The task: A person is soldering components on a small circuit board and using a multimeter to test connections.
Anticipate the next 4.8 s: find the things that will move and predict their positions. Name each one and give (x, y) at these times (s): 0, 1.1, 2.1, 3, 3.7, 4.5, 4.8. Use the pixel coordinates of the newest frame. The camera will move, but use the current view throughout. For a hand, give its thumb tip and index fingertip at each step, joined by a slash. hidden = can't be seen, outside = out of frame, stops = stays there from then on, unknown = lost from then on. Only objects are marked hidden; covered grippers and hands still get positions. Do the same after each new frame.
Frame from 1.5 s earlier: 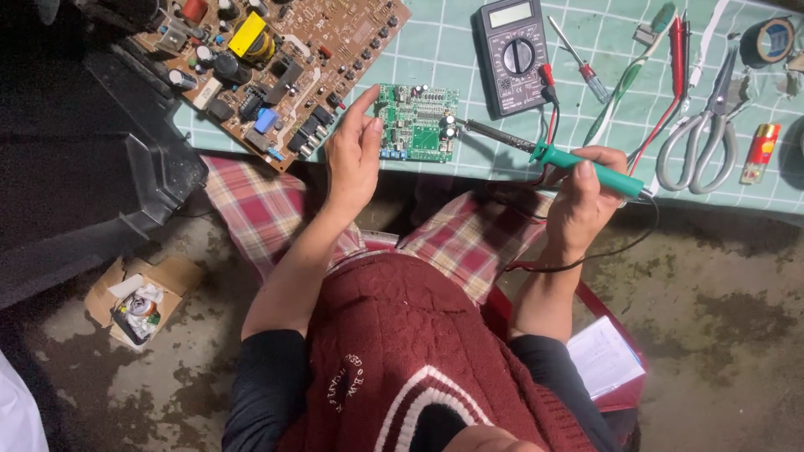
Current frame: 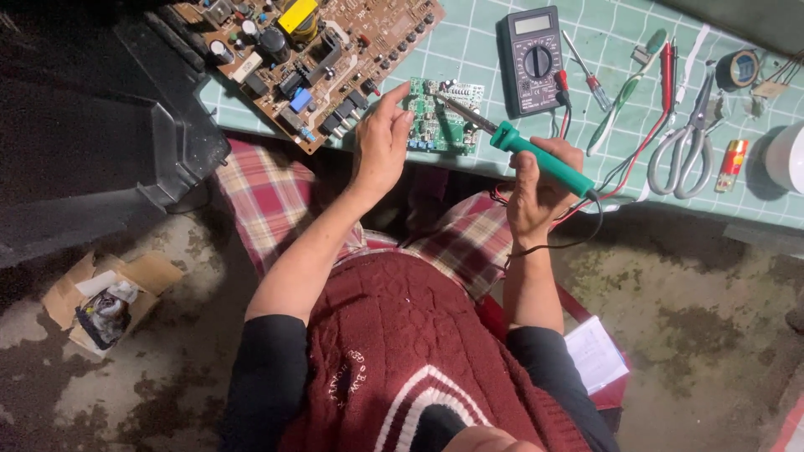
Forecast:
green-handled soldering iron: (518, 143) (513, 139) (504, 142) (547, 167) (541, 162) (538, 146) (532, 142)
small green circuit board: (443, 118) (431, 105) (432, 97) (432, 97) (432, 97) (432, 97) (433, 105)
left hand: (408, 114)/(407, 84) (399, 94)/(403, 69) (433, 150)/(422, 134) (485, 401)/(531, 363) (534, 373)/(557, 353) (444, 164)/(439, 152) (448, 158)/(439, 139)
right hand: (526, 154)/(537, 143) (520, 151)/(530, 139) (509, 154)/(519, 140) (572, 184)/(573, 169) (560, 179)/(565, 166) (557, 156)/(560, 143) (552, 151)/(554, 140)

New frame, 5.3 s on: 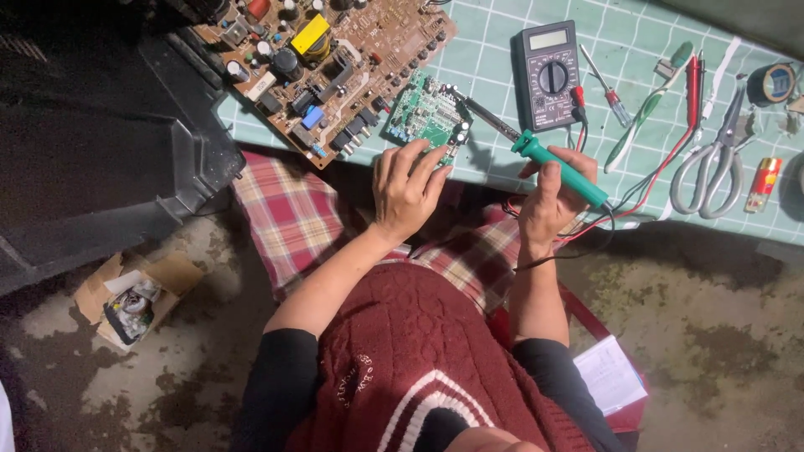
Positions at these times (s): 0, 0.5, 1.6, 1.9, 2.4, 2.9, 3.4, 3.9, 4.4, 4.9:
green-handled soldering iron: (535, 151) (536, 150) (554, 167) (552, 180) (551, 175) (546, 178) (545, 179) (558, 193) (559, 199) (554, 191)
small green circuit board: (430, 117) (428, 117) (435, 117) (436, 115) (437, 117) (436, 116) (437, 117) (440, 114) (444, 116) (448, 115)
right hand: (555, 161)/(556, 150) (554, 156)/(552, 150) (587, 185)/(587, 170) (587, 192)/(584, 184) (584, 182)/(586, 181) (556, 189)/(579, 187) (559, 193)/(576, 185) (575, 215)/(585, 203) (584, 221)/(587, 208) (583, 211)/(583, 200)

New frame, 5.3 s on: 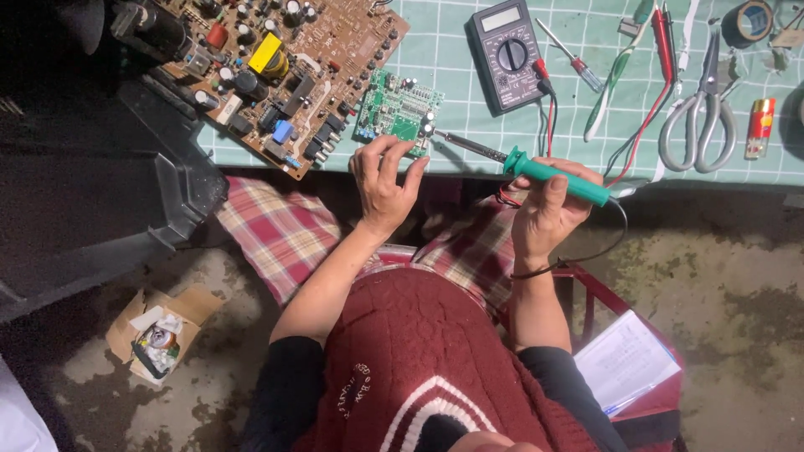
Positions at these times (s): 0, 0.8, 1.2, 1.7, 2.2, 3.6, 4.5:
green-handled soldering iron: (526, 167) (523, 163) (524, 157) (497, 135) (493, 134) (469, 160) (470, 161)
right hand: (563, 174)/(561, 169) (547, 170)/(551, 162) (549, 168)/(551, 158) (520, 144)/(522, 131) (511, 144)/(516, 131) (481, 173)/(490, 159) (478, 176)/(489, 161)

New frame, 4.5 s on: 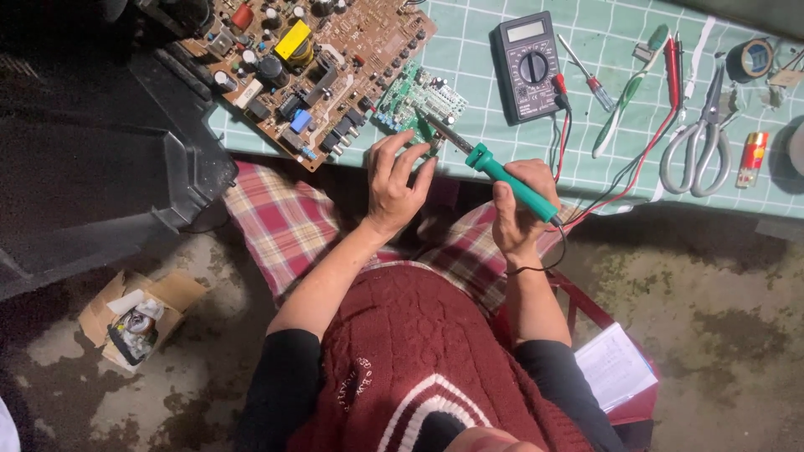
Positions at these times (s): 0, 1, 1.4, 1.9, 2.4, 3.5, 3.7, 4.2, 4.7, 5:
green-handled soldering iron: (490, 166) (494, 168) (490, 165) (487, 164) (489, 152) (497, 124) (497, 112) (498, 118) (499, 98) (489, 107)
small green circuit board: (420, 108) (424, 105) (422, 104) (420, 102) (421, 98) (423, 82) stops
left hand: (435, 155)/(428, 146) (432, 155)/(426, 143) (435, 152)/(426, 140) (433, 152)/(423, 137) (437, 154)/(423, 133) (433, 136)/(421, 112) stops
right hand: (498, 182)/(508, 168) (503, 185)/(513, 170) (501, 184)/(511, 166) (499, 183)/(508, 165) (501, 173)/(511, 156) (503, 136)/(514, 123) (509, 121)/(529, 105) (516, 145)/(535, 126) (519, 124)/(533, 106) (484, 134)/(518, 117)

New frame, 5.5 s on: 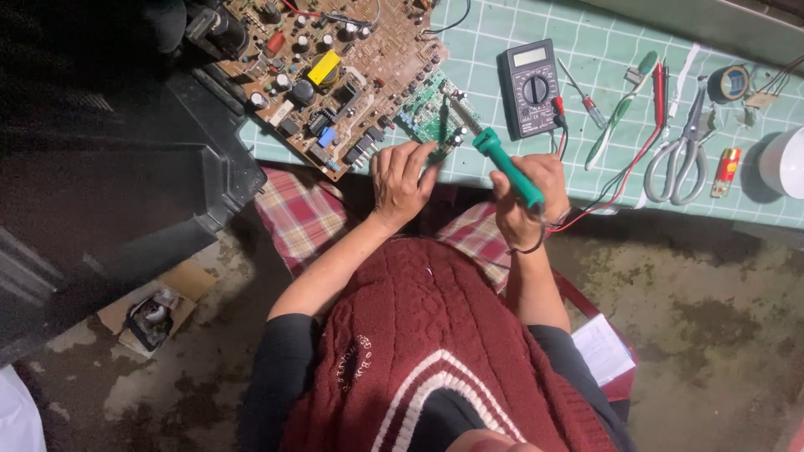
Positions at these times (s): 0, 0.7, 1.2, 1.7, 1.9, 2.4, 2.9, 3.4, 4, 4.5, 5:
green-handled soldering iron: (494, 149) (493, 145) (483, 145) (480, 149) (483, 147) (486, 144) (496, 148) (510, 152) (508, 150) (503, 152) (500, 162)
right hand: (492, 172)/(514, 159) (501, 164)/(515, 152) (485, 165)/(501, 151) (479, 174)/(495, 157) (484, 169)/(497, 152) (494, 165)/(505, 150) (510, 169)/(520, 153) (524, 172)/(533, 159) (519, 168)/(529, 151) (501, 171)/(525, 156) (511, 183)/(525, 165)

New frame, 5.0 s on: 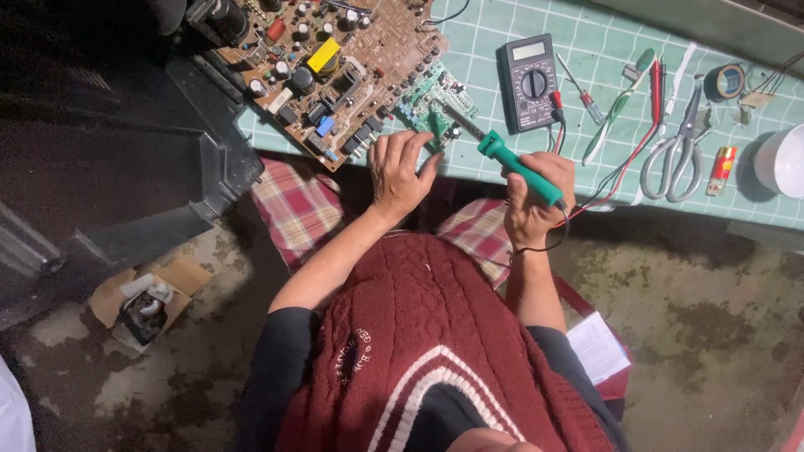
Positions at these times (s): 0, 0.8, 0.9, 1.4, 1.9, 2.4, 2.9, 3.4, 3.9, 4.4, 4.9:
green-handled soldering iron: (500, 152) (492, 149) (495, 150) (491, 151) (481, 157) (473, 157) (467, 159) (463, 162) (502, 143) (512, 137) (499, 141)
right hand: (510, 174)/(524, 155) (493, 167)/(513, 152) (493, 168)/(518, 154) (492, 166)/(509, 152) (490, 171)/(502, 155) (472, 173)/(489, 158) (463, 177)/(478, 160) (459, 177)/(468, 160) (506, 161)/(514, 144) (519, 151)/(529, 138) (493, 155)/(506, 139)

